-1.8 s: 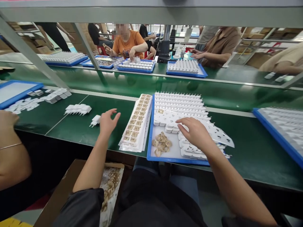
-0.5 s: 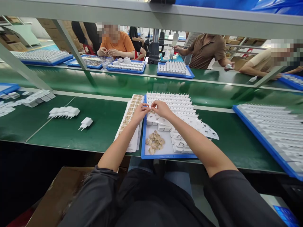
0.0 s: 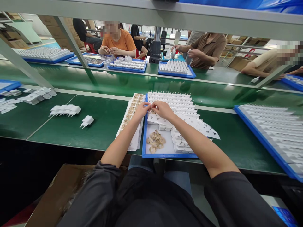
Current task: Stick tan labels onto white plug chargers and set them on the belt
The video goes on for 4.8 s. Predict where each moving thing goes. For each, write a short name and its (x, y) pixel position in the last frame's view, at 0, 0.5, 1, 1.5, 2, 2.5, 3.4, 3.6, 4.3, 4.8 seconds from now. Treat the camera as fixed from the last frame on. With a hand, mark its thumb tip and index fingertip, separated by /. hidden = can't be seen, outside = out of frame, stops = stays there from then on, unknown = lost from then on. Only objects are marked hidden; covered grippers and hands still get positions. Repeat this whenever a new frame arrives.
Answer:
tan label: (152, 108) (171, 114) (180, 143) (162, 159) (167, 153) (166, 149) (165, 150) stops
white plug charger: (162, 126) (162, 126) (163, 127) (158, 139) (165, 145) (162, 148) stops
left hand: (153, 106)/(150, 105) (150, 107)/(148, 108) (163, 128)/(161, 124) (153, 134)/(151, 129) (161, 149)/(163, 140) (162, 155)/(164, 143) (162, 154)/(164, 143) (162, 154)/(164, 143) (162, 152)/(162, 146) (162, 153)/(160, 146)
right hand: (154, 109)/(152, 109) (176, 114)/(176, 114) (183, 143)/(181, 143) (167, 155)/(166, 156) (172, 149)/(171, 150) (171, 147)/(171, 146) (169, 147)/(169, 146) (169, 146)/(169, 144) (166, 146)/(166, 144) (167, 147)/(165, 145)

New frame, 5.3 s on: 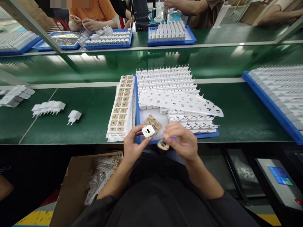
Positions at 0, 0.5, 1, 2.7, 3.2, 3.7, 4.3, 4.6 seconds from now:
white perforated backing sheet: (180, 102) (180, 102) (180, 102) hidden hidden (77, 192) stops
white plug charger: (148, 131) (100, 117) (83, 114) (79, 115) stops
left hand: (150, 137)/(145, 127) (103, 117)/(99, 112) (89, 110)/(83, 106) unknown
right hand: (163, 136)/(160, 135) (159, 122)/(157, 120) (164, 123)/(162, 123) outside unknown

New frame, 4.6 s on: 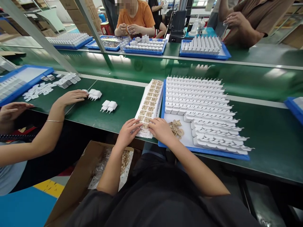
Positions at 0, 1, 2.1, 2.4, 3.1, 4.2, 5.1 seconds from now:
sheet of tan labels: (150, 105) (159, 107) (163, 126) (159, 126) (157, 124) (162, 122) (168, 129)
tan label: hidden hidden (178, 152) (175, 152) (188, 164) hidden hidden
left hand: (140, 128)/(143, 124) (146, 118)/(144, 110) (169, 146)/(173, 138) (166, 147)/(171, 142) (157, 133)/(160, 126) unknown
right hand: (149, 128)/(148, 128) (170, 126)/(164, 125) (190, 151)/(179, 144) (178, 149)/(176, 145) (190, 160)/(188, 161) (178, 147)/(176, 148) (192, 143)/(190, 143)

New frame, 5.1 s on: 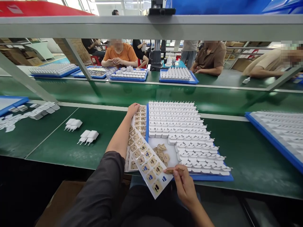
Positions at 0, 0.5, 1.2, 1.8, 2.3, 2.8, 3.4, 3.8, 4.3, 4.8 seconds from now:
sheet of tan labels: (147, 161) (148, 163) (153, 172) (146, 162) (149, 154) stops
tan label: hidden hidden hidden (174, 184) (200, 181) (182, 191) (174, 183) (175, 178) (172, 177) (169, 177)
white plug charger: hidden hidden hidden hidden (186, 160) (173, 167) (169, 170) (171, 176) stops
left hand: (140, 105)/(139, 104) (137, 105)/(136, 104) (129, 113)/(132, 111) (155, 175)/(158, 160) (186, 175)/(190, 164) (170, 168)/(165, 156) (165, 179)/(165, 163) (167, 183)/(169, 168) stops
right hand: (175, 172)/(173, 171) (176, 172)/(174, 172) (192, 175)/(191, 174) (181, 182)/(179, 183) (209, 185)/(208, 184) (189, 187)/(187, 188) (178, 178)/(178, 178) (178, 173)/(179, 173) (176, 173)/(177, 173) (171, 172)/(173, 172)

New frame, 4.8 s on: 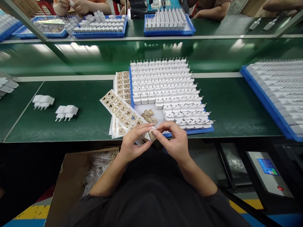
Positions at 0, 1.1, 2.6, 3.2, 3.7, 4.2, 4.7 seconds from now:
sheet of tan labels: (124, 113) (124, 113) (124, 120) (122, 117) stops
white plug charger: (151, 134) (149, 133) (77, 111) stops
tan label: hidden hidden (143, 143) (143, 140) (165, 145) (157, 149) (154, 146)
left hand: (151, 139)/(153, 129) (152, 140)/(149, 137) (111, 114)/(111, 108) (140, 135)/(143, 131) (171, 122)/(173, 115) (152, 125)/(153, 116) (154, 138)/(152, 124)
right hand: (155, 131)/(157, 130) (155, 132)/(154, 131) (150, 129)/(147, 127) (149, 139)/(148, 140) (171, 141)/(170, 143) (162, 143)/(162, 143) (160, 139)/(159, 139)

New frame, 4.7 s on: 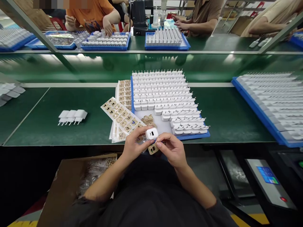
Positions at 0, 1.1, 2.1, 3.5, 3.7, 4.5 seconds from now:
tan label: (153, 149) (154, 138) (153, 137) (149, 141) (154, 127) hidden
white plug charger: (151, 134) (151, 137) (150, 135) (146, 136) (138, 133) (85, 117)
left hand: (153, 141)/(151, 128) (154, 144)/(153, 131) (151, 141)/(148, 134) (149, 143)/(144, 133) (141, 139)/(136, 129) (121, 123)/(121, 117)
right hand: (158, 141)/(158, 142) (159, 133)/(158, 133) (149, 141)/(152, 131) (153, 140)/(152, 141) (159, 125)/(157, 126) (142, 139)/(140, 135)

